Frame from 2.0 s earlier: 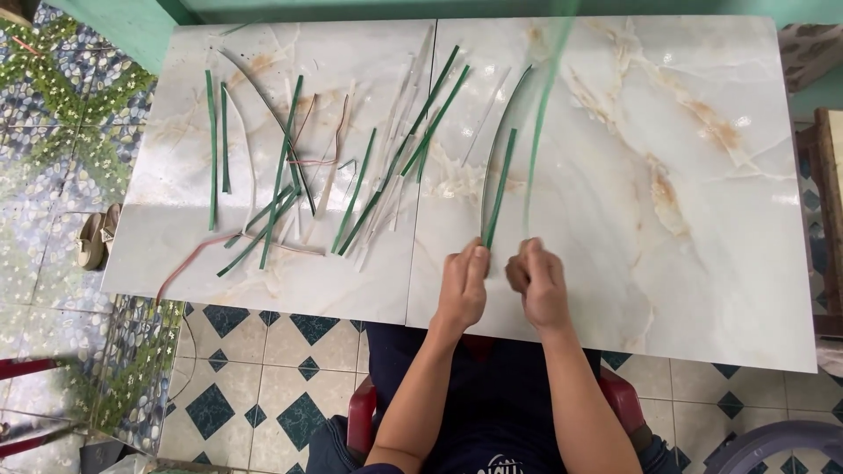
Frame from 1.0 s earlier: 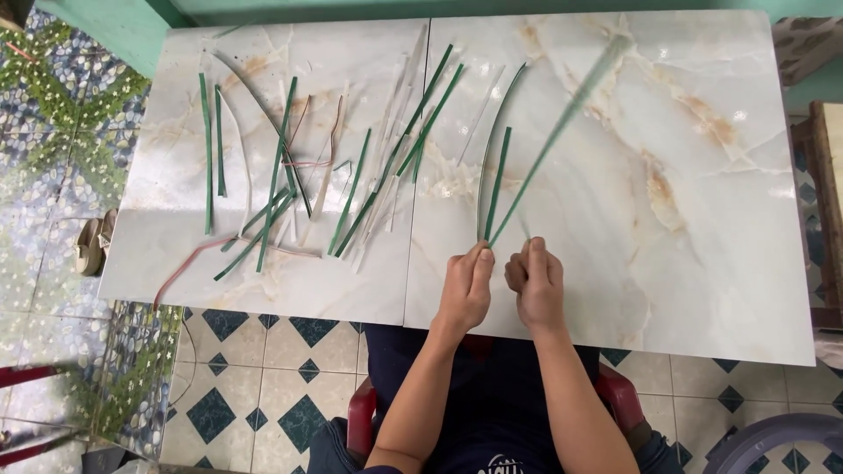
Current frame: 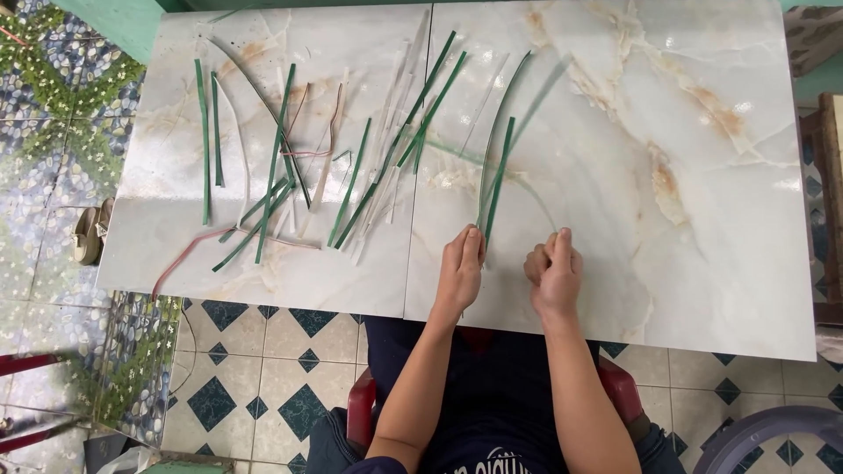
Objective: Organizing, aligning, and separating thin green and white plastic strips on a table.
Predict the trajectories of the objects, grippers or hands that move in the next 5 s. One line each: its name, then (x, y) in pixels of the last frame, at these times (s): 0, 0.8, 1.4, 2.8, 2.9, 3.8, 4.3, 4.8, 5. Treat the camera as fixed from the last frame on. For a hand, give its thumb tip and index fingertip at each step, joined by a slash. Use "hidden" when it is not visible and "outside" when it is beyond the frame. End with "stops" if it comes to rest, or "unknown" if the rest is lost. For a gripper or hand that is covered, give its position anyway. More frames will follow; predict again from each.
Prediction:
long green plastic strip: (514, 142) (594, 218) (592, 158) (503, 160) (508, 172) (496, 110) (496, 110) (512, 102) (488, 93)
slightly kinked green plastic strip: (494, 165) (731, 207) (715, 178) (653, 142) (626, 150) (554, 123) stops
left hand: (471, 231)/(486, 257) (493, 256)/(489, 278) (490, 258)/(499, 281) (497, 212)/(511, 221) (521, 198)/(525, 194) (477, 134)/(472, 122) (473, 132)/(470, 122) (473, 139)/(467, 130) (401, 114)/(401, 106)
right hand: (572, 230)/(556, 266) (650, 259)/(621, 270) (652, 246)/(621, 270) (624, 217)/(611, 209) (613, 209)/(603, 202) (549, 122)/(554, 95) (524, 121)/(537, 103) (510, 136)/(515, 111) (503, 136)/(522, 115)

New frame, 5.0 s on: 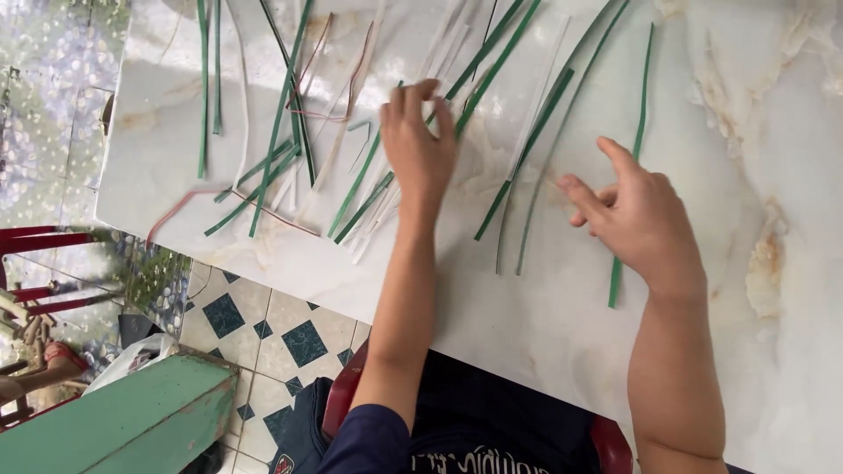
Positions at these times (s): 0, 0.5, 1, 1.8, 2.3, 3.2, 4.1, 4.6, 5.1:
bunch of translucent white plastic strips: (421, 86) (427, 112) (617, 112) (721, 90) (764, 144) (775, 106) (755, 148) (687, 114) (657, 106)
left hand: (435, 99)/(437, 86) (417, 119)/(422, 113) (567, 140)/(580, 134) (661, 134)/(637, 162) (671, 153)/(682, 160) (679, 166)/(700, 144) (696, 170)/(690, 159) (668, 118)/(679, 122) (582, 87)/(584, 111)
right hand: (562, 179)/(601, 139) (567, 181)/(574, 155) (619, 160)/(614, 125) (755, 131)/(711, 128) (738, 144)/(714, 145) (735, 141)/(719, 153) (723, 158)/(719, 165) (681, 169)/(688, 176) (777, 153)/(783, 165)

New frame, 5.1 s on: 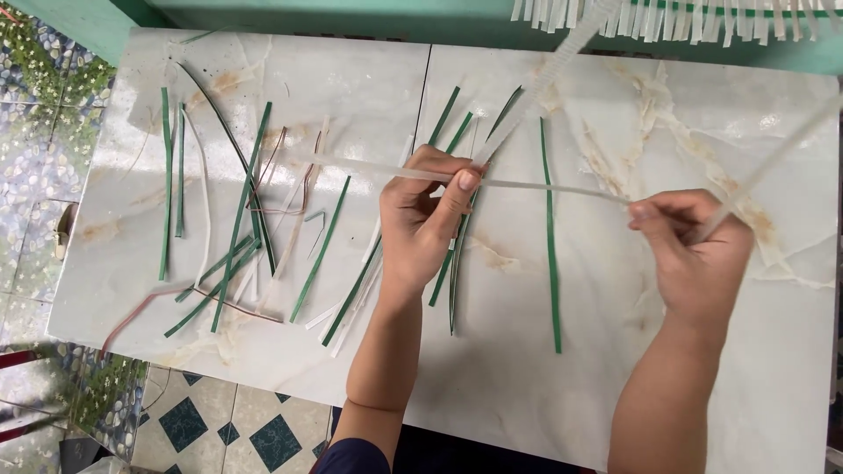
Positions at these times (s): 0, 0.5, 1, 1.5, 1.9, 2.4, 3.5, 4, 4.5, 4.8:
bunch of translucent white plastic strips: (540, 178) (553, 176) (591, 197) (638, 208) (599, 168) (605, 171) (590, 185) (578, 185) (490, 226) (514, 249)
left hand: (470, 173)/(479, 189) (421, 164)/(444, 175) (506, 178)/(510, 181) (580, 214)/(577, 200) (556, 233)/(557, 227) (557, 235)/(565, 232) (572, 251)/(567, 252) (560, 257)/(554, 266) (497, 303)/(489, 313) (499, 331)/(499, 333)
right hand: (637, 202)/(644, 210) (701, 189)/(704, 204) (584, 220)/(590, 193) (590, 213)/(580, 218) (577, 204)/(573, 208) (588, 195)/(583, 199) (578, 203)/(575, 216) (566, 209)/(564, 218) (542, 249)/(539, 259) (535, 273)/(531, 283)

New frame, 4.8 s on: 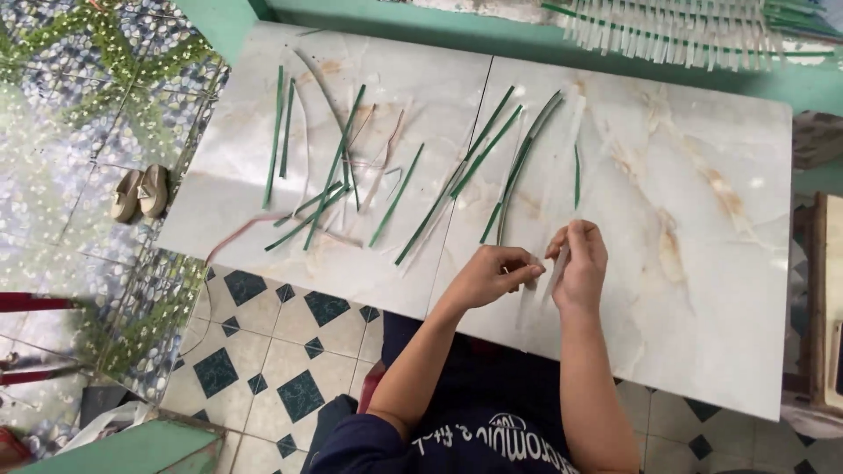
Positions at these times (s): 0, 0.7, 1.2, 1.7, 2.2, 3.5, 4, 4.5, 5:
bunch of translucent white plastic strips: (560, 198) (553, 206) (555, 182) (566, 167) (568, 121) (562, 122) stops
left hand: (540, 273)/(539, 275) (544, 283)/(538, 287) (538, 261)/(538, 266) (546, 242)/(541, 253) (555, 170)/(556, 171) (542, 175)/(549, 172) (549, 180)/(553, 176) stops
right hand: (577, 221)/(572, 231) (558, 214)/(555, 227) (548, 242)/(541, 247) (560, 228)/(555, 226) (562, 187)/(563, 171) (551, 185)/(549, 185) stops

